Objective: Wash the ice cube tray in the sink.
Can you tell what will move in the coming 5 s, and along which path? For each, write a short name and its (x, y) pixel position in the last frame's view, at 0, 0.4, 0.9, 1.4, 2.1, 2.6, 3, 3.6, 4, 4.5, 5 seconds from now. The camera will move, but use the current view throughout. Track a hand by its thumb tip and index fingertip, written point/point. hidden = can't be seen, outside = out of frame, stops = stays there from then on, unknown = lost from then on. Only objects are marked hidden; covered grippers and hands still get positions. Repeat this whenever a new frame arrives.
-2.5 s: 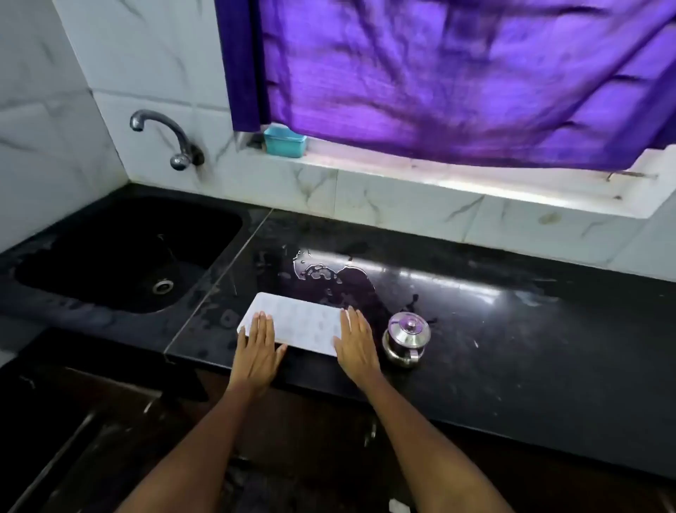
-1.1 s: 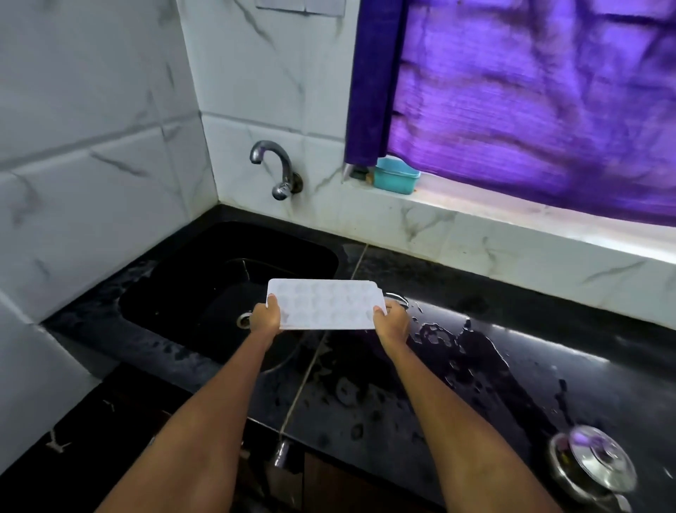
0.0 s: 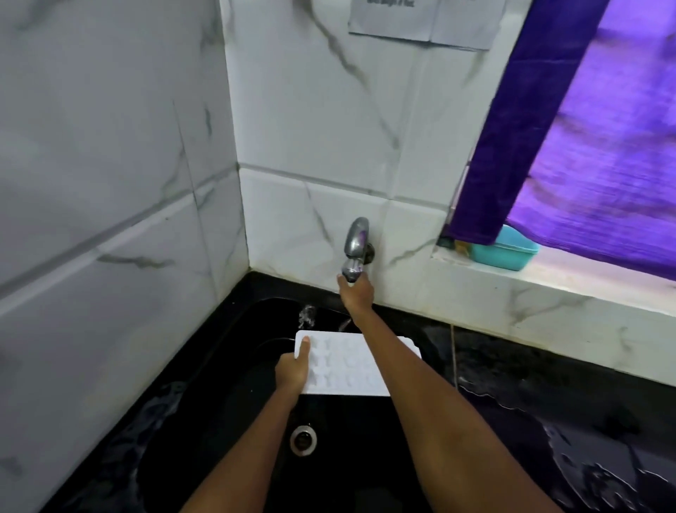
white ice cube tray: (357, 364) (349, 359) (362, 345) (389, 338) (398, 328) (395, 337) (386, 328) (375, 329) (363, 326) (358, 331) (345, 332)
left hand: (305, 338)/(309, 364) (304, 334)/(307, 360) (313, 323)/(316, 346) (324, 316)/(337, 336) (325, 308)/(335, 325) (323, 310)/(332, 329) (317, 309)/(325, 327) (304, 309)/(310, 328) (293, 310)/(300, 328) (286, 315)/(294, 333) (295, 305)/(301, 341)
right hand: (339, 275)/(351, 277) (341, 271)/(352, 273) (349, 280)/(351, 282) (342, 333)/(334, 325) (336, 310)/(344, 315) (338, 320)/(345, 313) (346, 317)/(359, 310) (328, 319)/(341, 307) (336, 322)/(344, 300) (326, 320)/(342, 293) (343, 320)/(355, 295)

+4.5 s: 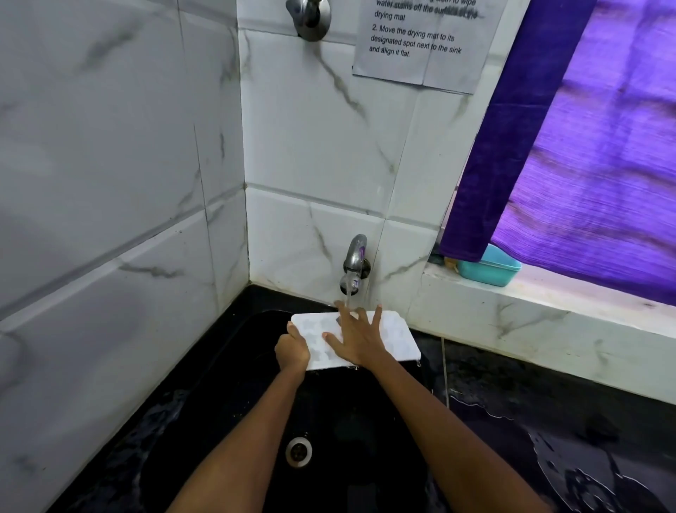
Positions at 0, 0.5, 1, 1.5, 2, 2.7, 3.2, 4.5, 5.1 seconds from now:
white ice cube tray: (354, 340) (342, 340) (338, 342) (334, 348) (326, 347) (318, 355) (328, 368) (311, 344) (310, 343)
left hand: (287, 323)/(294, 341) (295, 314)/(300, 348) (288, 321)/(294, 350) (282, 329)/(282, 355) (276, 328)/(283, 356) (266, 335)/(274, 362) (287, 365)/(284, 363) (258, 329)/(267, 352) (256, 332)/(266, 355)
right hand: (325, 328)/(339, 304) (340, 329)/(352, 306) (335, 328)/(350, 302) (346, 339)/(354, 320) (338, 328)/(357, 303) (346, 341)/(356, 331) (376, 361)/(381, 357) (357, 333)/(362, 303) (360, 332)/(354, 308)

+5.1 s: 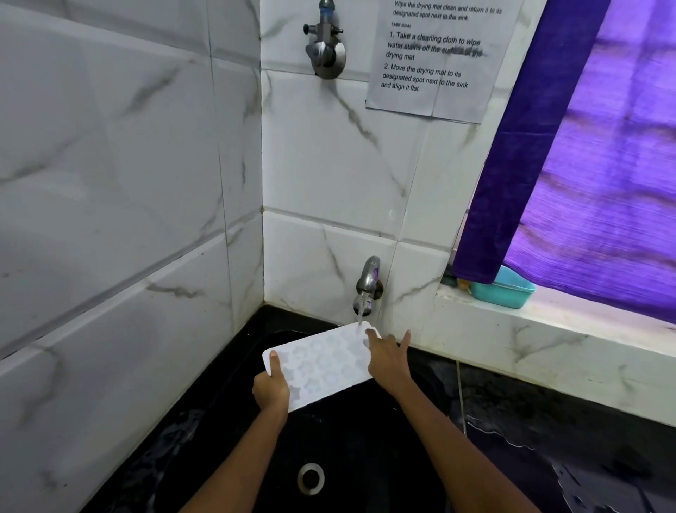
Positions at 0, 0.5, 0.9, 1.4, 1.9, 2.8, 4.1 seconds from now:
white ice cube tray: (324, 365) (330, 359) (332, 361) (346, 356) (350, 352) (350, 355) (374, 340)
left hand: (272, 352)/(281, 376) (282, 344)/(289, 369) (285, 348)/(290, 371) (297, 343)/(302, 366) (298, 335)/(303, 357) (300, 339)/(305, 363) (323, 322)/(332, 344)
right hand: (373, 354)/(368, 329) (364, 356)/(360, 343) (348, 358)/(360, 348) (358, 352)/(370, 342) (354, 346)/(361, 344) (345, 357)/(360, 345) (343, 353)/(354, 336)

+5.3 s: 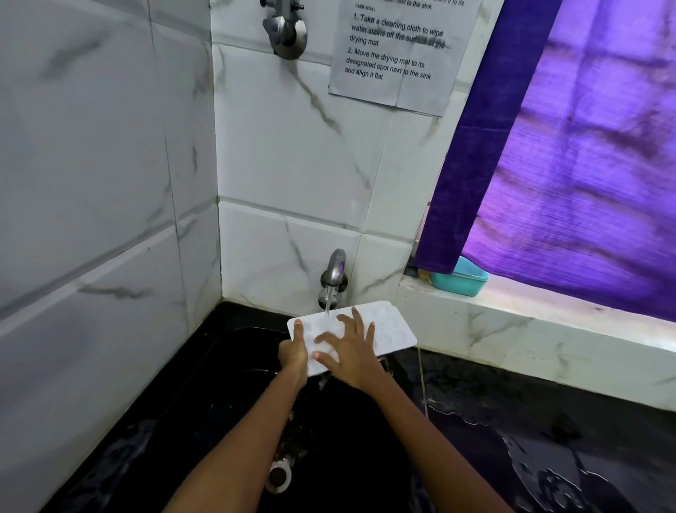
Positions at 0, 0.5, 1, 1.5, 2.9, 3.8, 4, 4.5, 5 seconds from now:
white ice cube tray: (350, 337) (362, 336) (308, 385) (283, 399) (304, 410) (308, 392) (302, 390) (311, 383) (307, 379)
left hand: (300, 321)/(308, 341) (315, 324)/(322, 341) (295, 356)/(286, 374) (254, 397)/(260, 412) (281, 374)/(282, 388) (282, 358)/(281, 374) (279, 357)/(277, 373) (282, 353)/(282, 369) (279, 347)/(277, 365)
right hand: (313, 349)/(318, 336) (319, 387)/(320, 336) (323, 384)/(330, 365) (305, 400)/(299, 416) (302, 366)/(318, 353) (304, 363)/(317, 352) (300, 370)/(314, 356) (304, 369)/(319, 359) (306, 367)/(318, 358)

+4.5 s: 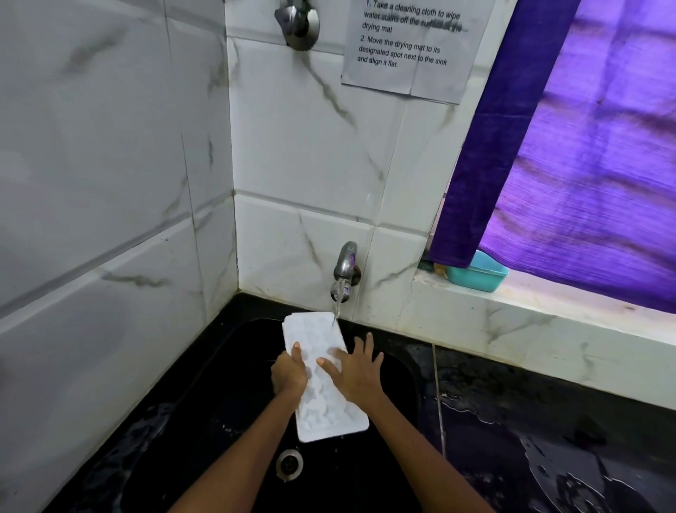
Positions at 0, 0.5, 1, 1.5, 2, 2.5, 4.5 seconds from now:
white ice cube tray: (322, 374) (319, 370) (320, 363) (317, 351) (316, 337) (302, 333) (323, 384)
left hand: (295, 343)/(295, 360) (291, 337)/(290, 355) (291, 333)/(291, 350) (290, 325)/(290, 342) (291, 313)/(291, 331) (276, 310)/(277, 327) (335, 333)/(328, 319)
right hand: (314, 359)/(331, 351) (317, 358)/(330, 350) (314, 357)/(332, 347) (312, 358)/(331, 344) (317, 347)/(333, 333) (316, 356)/(325, 343) (341, 357)/(335, 361)

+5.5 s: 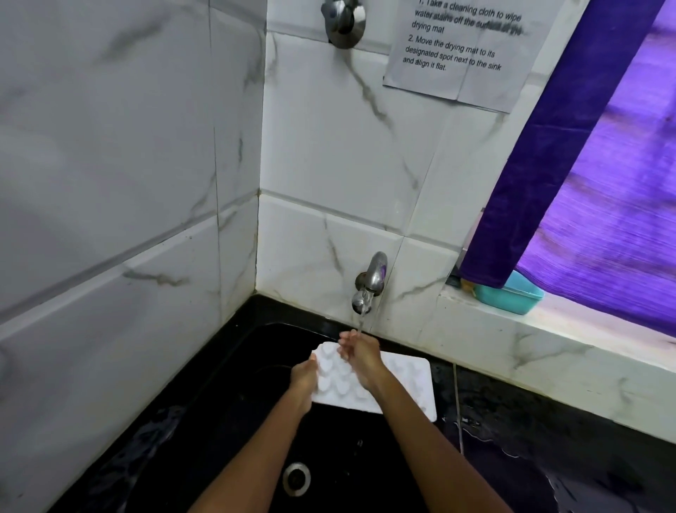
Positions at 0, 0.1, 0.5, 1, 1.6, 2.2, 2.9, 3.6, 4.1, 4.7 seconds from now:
white ice cube tray: (372, 382) (379, 379) (345, 357) (313, 382) (366, 368) (312, 368) (351, 388) (336, 395) (329, 411) (369, 409)
left hand: (314, 356)/(327, 367) (318, 359)/(331, 369) (289, 347)/(300, 361) (243, 364)/(262, 389) (321, 382)/(321, 360) (281, 343)/(276, 362) (347, 351)/(332, 359) (342, 356)/(330, 363) (331, 380)/(325, 385) (330, 393)/(342, 401)
right hand: (351, 336)/(340, 341) (340, 340)/(330, 340) (346, 356)/(356, 329) (349, 366)/(359, 358) (406, 390)/(405, 355) (345, 379)/(354, 378) (370, 336)/(365, 341) (352, 297)/(357, 312) (379, 349)/(375, 351) (412, 412)/(426, 383)

